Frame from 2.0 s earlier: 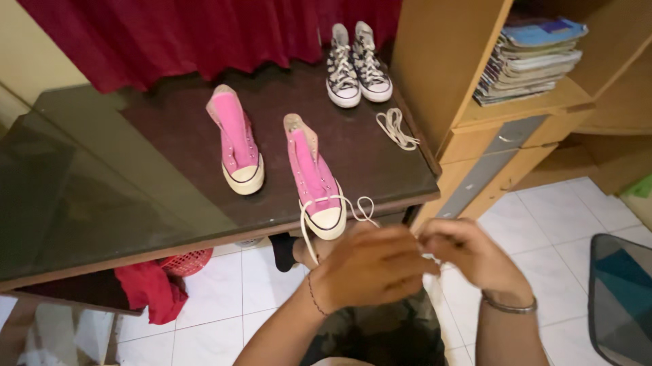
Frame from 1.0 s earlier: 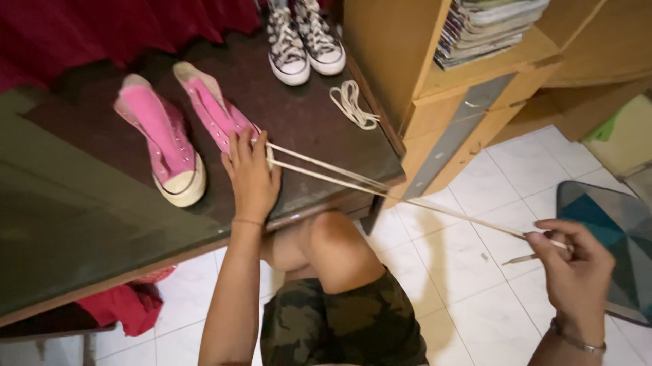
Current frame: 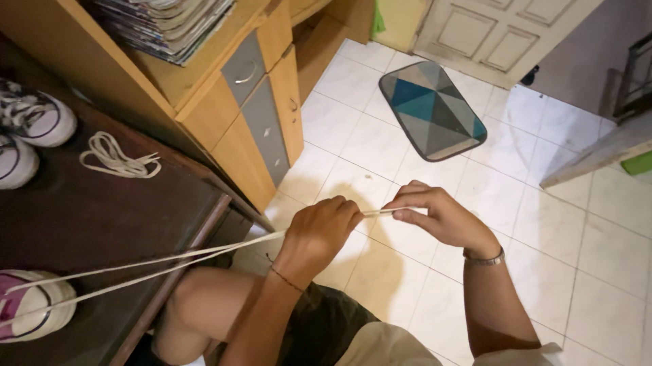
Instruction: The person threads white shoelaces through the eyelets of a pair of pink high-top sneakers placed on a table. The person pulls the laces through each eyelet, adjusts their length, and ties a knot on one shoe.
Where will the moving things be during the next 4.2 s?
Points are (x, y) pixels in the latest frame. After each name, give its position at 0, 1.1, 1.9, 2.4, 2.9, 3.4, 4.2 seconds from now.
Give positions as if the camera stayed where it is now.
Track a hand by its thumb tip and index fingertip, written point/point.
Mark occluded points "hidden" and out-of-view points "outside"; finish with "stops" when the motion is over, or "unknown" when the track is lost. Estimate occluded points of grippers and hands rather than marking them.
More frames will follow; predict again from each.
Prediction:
pink high-top sneaker: (20, 305) (20, 305) outside outside outside outside outside
white shoelace: (209, 254) (211, 263) (276, 221) (279, 216) (198, 304) (186, 336) (182, 356)
left hand: (358, 218)/(349, 220) (348, 236)/(348, 226) (57, 272)/(66, 254) (33, 254)/(52, 240) (274, 305)/(261, 310) outside (96, 342)/(50, 311)
right hand: (394, 216)/(387, 211) (363, 225)/(349, 199) (393, 186)/(392, 187) (416, 208)/(418, 212) (363, 239)/(353, 234) (145, 313)/(137, 308) outside

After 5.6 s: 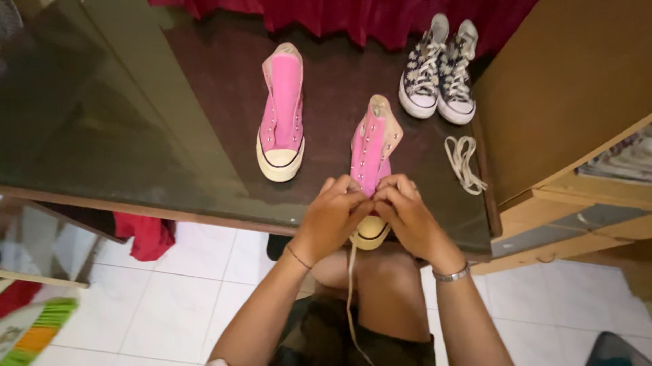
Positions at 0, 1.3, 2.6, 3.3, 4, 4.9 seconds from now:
pink high-top sneaker: (373, 168) (359, 167) (361, 172) (361, 172) (372, 170) (373, 170)
white shoelace: (354, 244) (331, 222) (355, 236) (346, 236) (354, 223) (356, 226)
left hand: (369, 206)/(370, 201) (283, 229)/(280, 226) (340, 205)/(341, 200) (342, 182)/(338, 183) (341, 185)/(341, 181) (356, 188)/(354, 189)
right hand: (378, 205)/(379, 203) (345, 209)/(339, 191) (405, 226)/(400, 206) (361, 190)/(367, 189) (374, 190)/(372, 182) (364, 196)/(366, 189)

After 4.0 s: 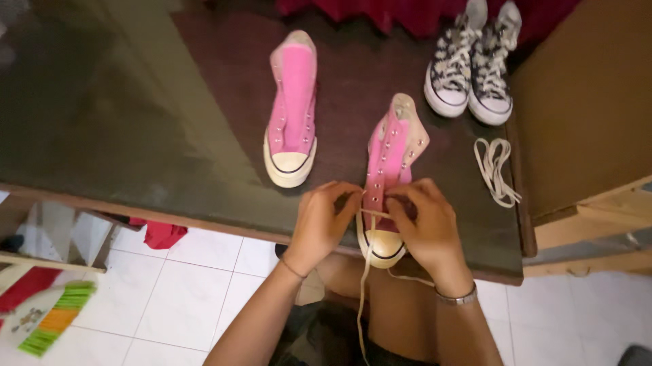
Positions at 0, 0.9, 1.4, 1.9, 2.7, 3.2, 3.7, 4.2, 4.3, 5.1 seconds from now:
pink high-top sneaker: (391, 181) (393, 180) (399, 177) (398, 186) (404, 187) (400, 184) (400, 182) (400, 180) (400, 179) (397, 201)
white shoelace: (369, 239) (371, 242) (381, 228) (407, 214) (400, 216) (397, 207) (396, 202) (388, 207) (387, 209) (369, 277)
left hand: (356, 196)/(357, 191) (373, 200)/(370, 200) (365, 218)/(370, 191) (370, 223)/(373, 196) (372, 224)/(372, 197) (371, 224)/(367, 198) (371, 222)/(372, 194) (369, 217)/(371, 190) (368, 218)/(370, 190) (355, 252)/(361, 251)
right hand: (392, 202)/(391, 193) (381, 208)/(384, 200) (398, 196)/(399, 196) (492, 185)/(491, 185) (427, 199)/(426, 200) (447, 199)/(451, 183) (476, 187)/(479, 189) (412, 206)/(414, 202) (414, 207)/(419, 206) (333, 352)/(341, 348)

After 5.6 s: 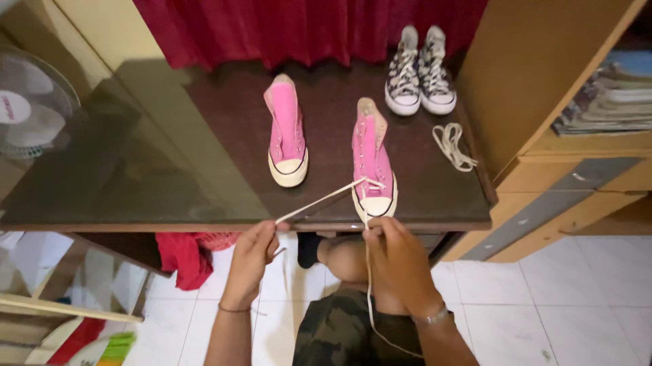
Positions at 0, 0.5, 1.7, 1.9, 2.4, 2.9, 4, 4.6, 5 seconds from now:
pink high-top sneaker: (373, 165) (373, 165) (357, 169) (358, 159) (356, 163) (365, 172) (357, 165) (358, 178) (358, 178)
white shoelace: (351, 198) (357, 201) (397, 199) (405, 192) (370, 170) (364, 205) (342, 194) (371, 189) (362, 194)
left hand: (270, 225)/(287, 231) (282, 246)/(282, 238) (357, 235)/(328, 184) (353, 217)/(327, 174) (353, 182)/(358, 179) (343, 216)/(340, 187) (334, 210)/(333, 185) (355, 190)/(358, 187) (360, 196)/(364, 187)
right hand: (364, 235)/(371, 227) (360, 238)/(371, 237) (458, 185)/(454, 194) (462, 175)/(456, 191) (388, 165)/(391, 167) (390, 208)/(390, 208) (355, 203)/(356, 202) (394, 180)/(391, 180) (373, 196)/(376, 190)

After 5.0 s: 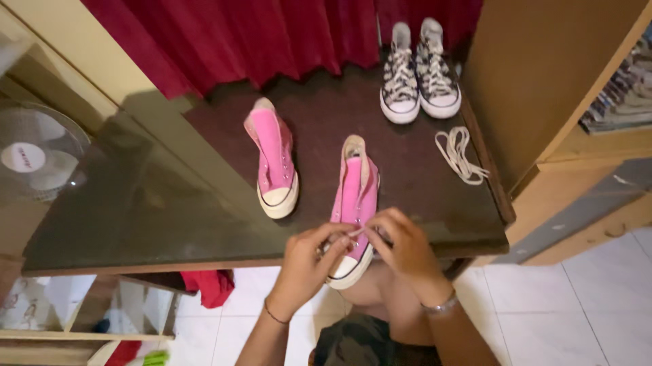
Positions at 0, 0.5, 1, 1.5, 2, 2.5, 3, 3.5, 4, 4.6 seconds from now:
white shoelace: (352, 234) (328, 247) (321, 245) (300, 222) (315, 238) (351, 239) (353, 242) (352, 245) (349, 235) (326, 235)
left hand: (346, 240)/(352, 228) (292, 245)/(294, 238) (279, 241)/(281, 235) (244, 239)/(250, 231) (256, 239)/(255, 227) (345, 226)/(345, 219) (344, 233)/(346, 229) (351, 236)/(352, 228) (333, 226)/(331, 225) (284, 215)/(278, 195)
right hand: (367, 232)/(370, 225) (374, 246)/(366, 246) (368, 249)/(369, 245) (370, 192)/(367, 179) (381, 231)/(380, 222) (372, 237)/(375, 228) (365, 234)/(366, 223) (365, 240)/(366, 225) stops

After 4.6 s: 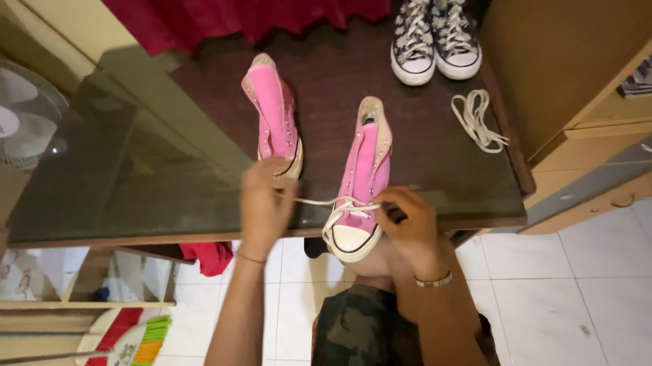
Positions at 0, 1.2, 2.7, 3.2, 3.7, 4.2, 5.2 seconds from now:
pink high-top sneaker: (361, 181) (361, 181) (359, 169) (355, 169) (356, 167) (356, 167) (347, 193)
white shoelace: (338, 205) (326, 200) (347, 201) (346, 202) (331, 190) (331, 211) (274, 269)
left hand: (293, 184)/(287, 162) (246, 184)/(243, 174) (331, 191)/(335, 171) (328, 187)/(327, 185) (296, 172)/(302, 174) (351, 257)/(356, 250) (319, 352)/(342, 342)
right hand: (377, 209)/(378, 199) (379, 209)/(379, 199) (371, 200)/(380, 198) (369, 212)/(374, 204) (362, 212)/(365, 196) (361, 218)/(359, 199) (335, 235)/(361, 195)

